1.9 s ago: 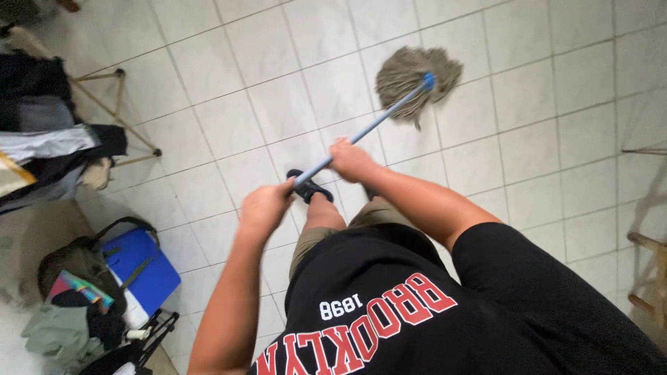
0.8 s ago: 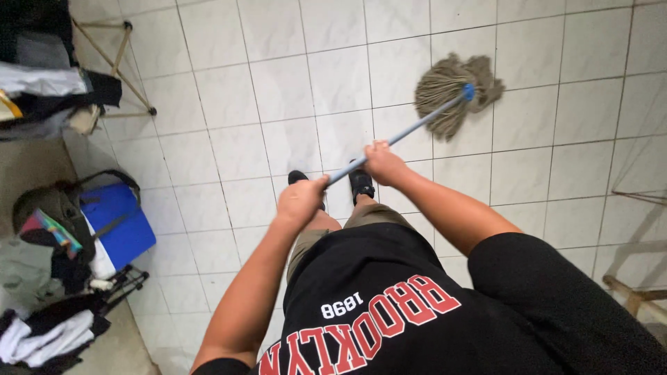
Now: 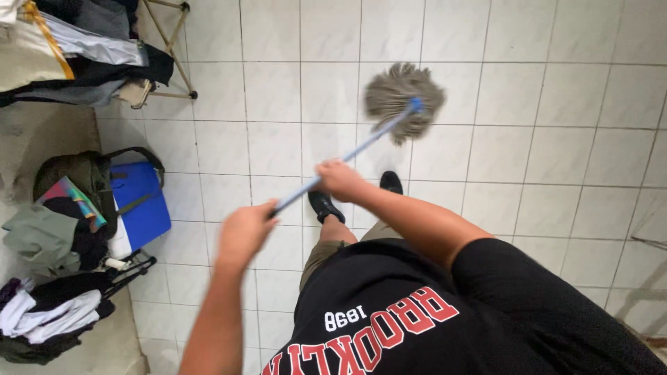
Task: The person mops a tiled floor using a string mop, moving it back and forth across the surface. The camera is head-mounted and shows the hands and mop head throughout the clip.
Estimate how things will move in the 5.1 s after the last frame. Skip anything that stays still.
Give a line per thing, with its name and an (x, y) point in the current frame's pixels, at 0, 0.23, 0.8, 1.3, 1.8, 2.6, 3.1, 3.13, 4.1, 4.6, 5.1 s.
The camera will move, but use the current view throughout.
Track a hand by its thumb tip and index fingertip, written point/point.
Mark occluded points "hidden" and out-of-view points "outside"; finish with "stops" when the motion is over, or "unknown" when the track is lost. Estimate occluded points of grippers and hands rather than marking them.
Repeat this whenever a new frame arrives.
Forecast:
string mop with gray-blue handle: (388, 127) (429, 122) (303, 122) (407, 131) (330, 144) (354, 139) (416, 158) (423, 161) (394, 146) (375, 147) (270, 185)
left hand: (276, 224)/(276, 209) (328, 213)/(329, 198) (215, 226)/(198, 232) (309, 213)/(301, 212) (235, 224)/(214, 235) (284, 213)/(267, 224) (335, 209)/(323, 211) (342, 210)/(330, 212) (316, 228)/(305, 231) (281, 246)/(275, 255) (243, 310)/(236, 316)
right hand: (320, 186)/(322, 185) (363, 180)/(365, 171) (249, 191)/(252, 177) (343, 188)/(345, 181) (270, 200)/(273, 190) (307, 188)/(305, 175) (361, 187)/(361, 181) (369, 189)/(369, 183) (341, 199)/(343, 188) (321, 209)/(323, 202) (265, 247)/(264, 237)

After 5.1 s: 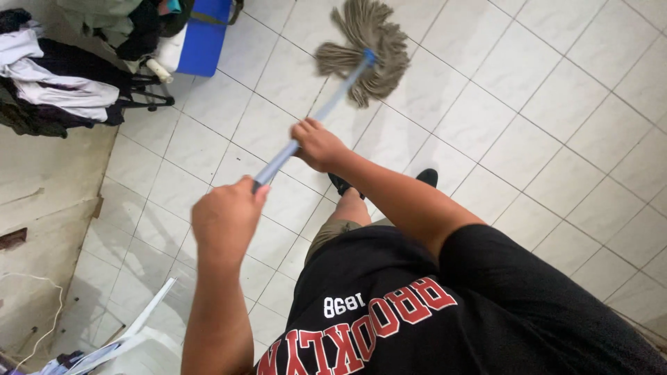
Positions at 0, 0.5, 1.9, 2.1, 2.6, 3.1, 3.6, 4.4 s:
string mop with gray-blue handle: (345, 86) (408, 117) (230, 144) (258, 111) outside (289, 76) outside outside
left hand: (264, 192)/(248, 196) (302, 203)/(289, 206) (201, 302)/(194, 316) (218, 281)/(210, 284) (278, 157)/(277, 140) (207, 241)/(201, 229) (320, 130)/(319, 111) (285, 146)/(281, 130)
right hand: (290, 153)/(295, 142) (341, 173)/(344, 162) (229, 242)/(230, 225) (244, 223)/(248, 207) (310, 108)/(315, 95) (247, 199)/(249, 171) (352, 100)/(362, 73) (328, 100)/(325, 82)

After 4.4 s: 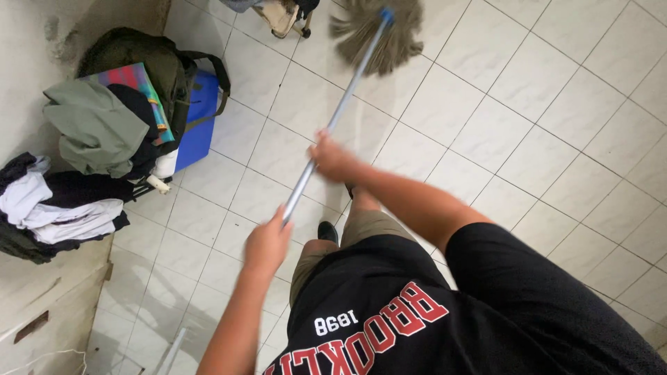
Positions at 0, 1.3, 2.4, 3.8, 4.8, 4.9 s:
string mop with gray-blue handle: (367, 57) (369, 70) (382, 97) (410, 162) (410, 155) (414, 151)
left hand: (293, 224)/(287, 207) (311, 218)/(309, 200) (328, 238)/(319, 223) (333, 319)/(319, 302) (342, 287)/(326, 276) (341, 285)/(328, 273)
right hand: (324, 162)/(319, 147) (347, 160)/(344, 135) (343, 185)/(344, 155) (345, 259)/(350, 238) (340, 238)/(344, 214) (339, 235)/(345, 212)

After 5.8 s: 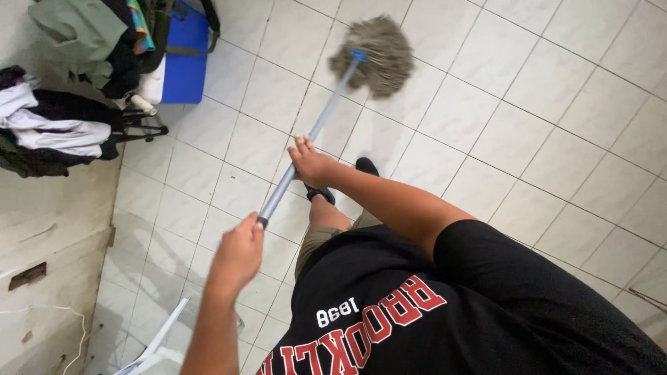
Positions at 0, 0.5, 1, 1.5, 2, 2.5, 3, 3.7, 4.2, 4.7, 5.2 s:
string mop with gray-blue handle: (341, 86) (326, 99) (382, 112) (330, 150) (364, 125) (272, 193) (315, 181) (264, 223) (264, 217) (325, 187) (328, 186)
left hand: (261, 227)/(264, 218) (329, 163)/(343, 144) (423, 140)/(428, 121) (388, 147)/(384, 139) (435, 140)/(433, 131) (353, 172)/(350, 170) (398, 179)/(393, 179) (343, 196)/(344, 197) (337, 204)/(341, 204) (415, 192)/(413, 186) (398, 190)/(398, 187)
right hand: (297, 180)/(294, 147) (339, 163)/(336, 143) (508, 168)/(507, 170) (459, 155)/(451, 150) (535, 163)/(501, 170) (412, 163)/(416, 179) (451, 231)/(458, 248) (382, 226)/(391, 236) (393, 217)/(399, 226) (493, 234)/(491, 241) (473, 200)/(480, 217)

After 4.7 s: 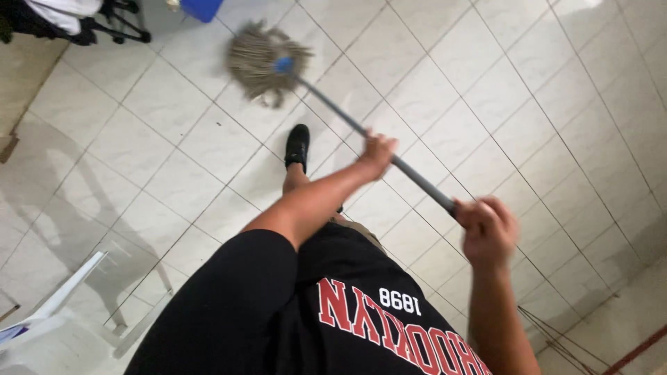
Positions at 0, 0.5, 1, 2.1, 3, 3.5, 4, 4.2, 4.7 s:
string mop with gray-blue handle: (316, 93) (320, 93) (374, 100) (360, 89) (374, 78) (364, 6) (393, 58) (385, 50) (389, 34)
left hand: (388, 155)/(391, 148) (375, 145)/(377, 141) (414, 172)/(415, 171) (390, 179)/(390, 177) (396, 171)/(396, 169) (381, 103)/(383, 97) (411, 154)/(410, 153) (400, 150)/(400, 149) (392, 136)/(393, 134)
right hand: (479, 203)/(474, 209) (470, 167)/(470, 185) (506, 219)/(496, 231) (465, 240)/(454, 251) (442, 244)/(432, 249) (436, 157)/(428, 164) (484, 215)/(473, 221) (471, 211)/(461, 214) (467, 190)/(459, 196)

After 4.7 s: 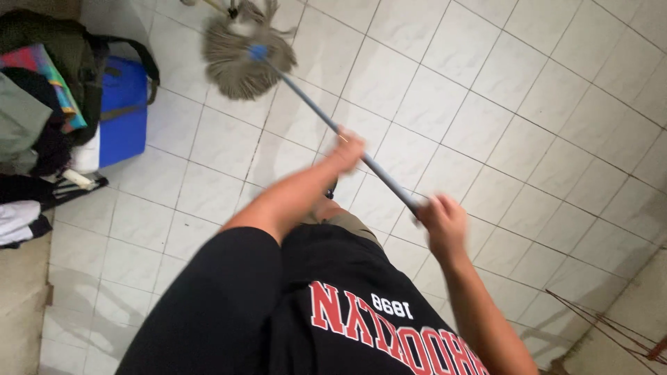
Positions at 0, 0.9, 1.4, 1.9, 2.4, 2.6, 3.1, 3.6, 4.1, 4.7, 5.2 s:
string mop with gray-blue handle: (292, 84) (261, 23) (276, 43) (295, 43) outside outside (352, 48) outside (401, 39) outside outside
left hand: (355, 155)/(356, 152) (326, 119)/(330, 117) (335, 145)/(333, 143) (343, 154)/(347, 148) (329, 87)/(330, 83) (323, 60)/(324, 57) (389, 164)/(391, 159) (360, 70)/(358, 68) (395, 163)/(396, 159) (379, 17)/(385, 16) (405, 71)/(406, 71)
right hand: (428, 195)/(424, 205) (371, 173)/(364, 181) (369, 206)/(361, 210) (376, 222)/(365, 227) (344, 159)/(340, 167) (348, 112)/(343, 121) (451, 230)/(441, 236) (413, 120)/(405, 126) (435, 243)/(428, 242) (429, 45)/(420, 50) (449, 101)/(439, 102)

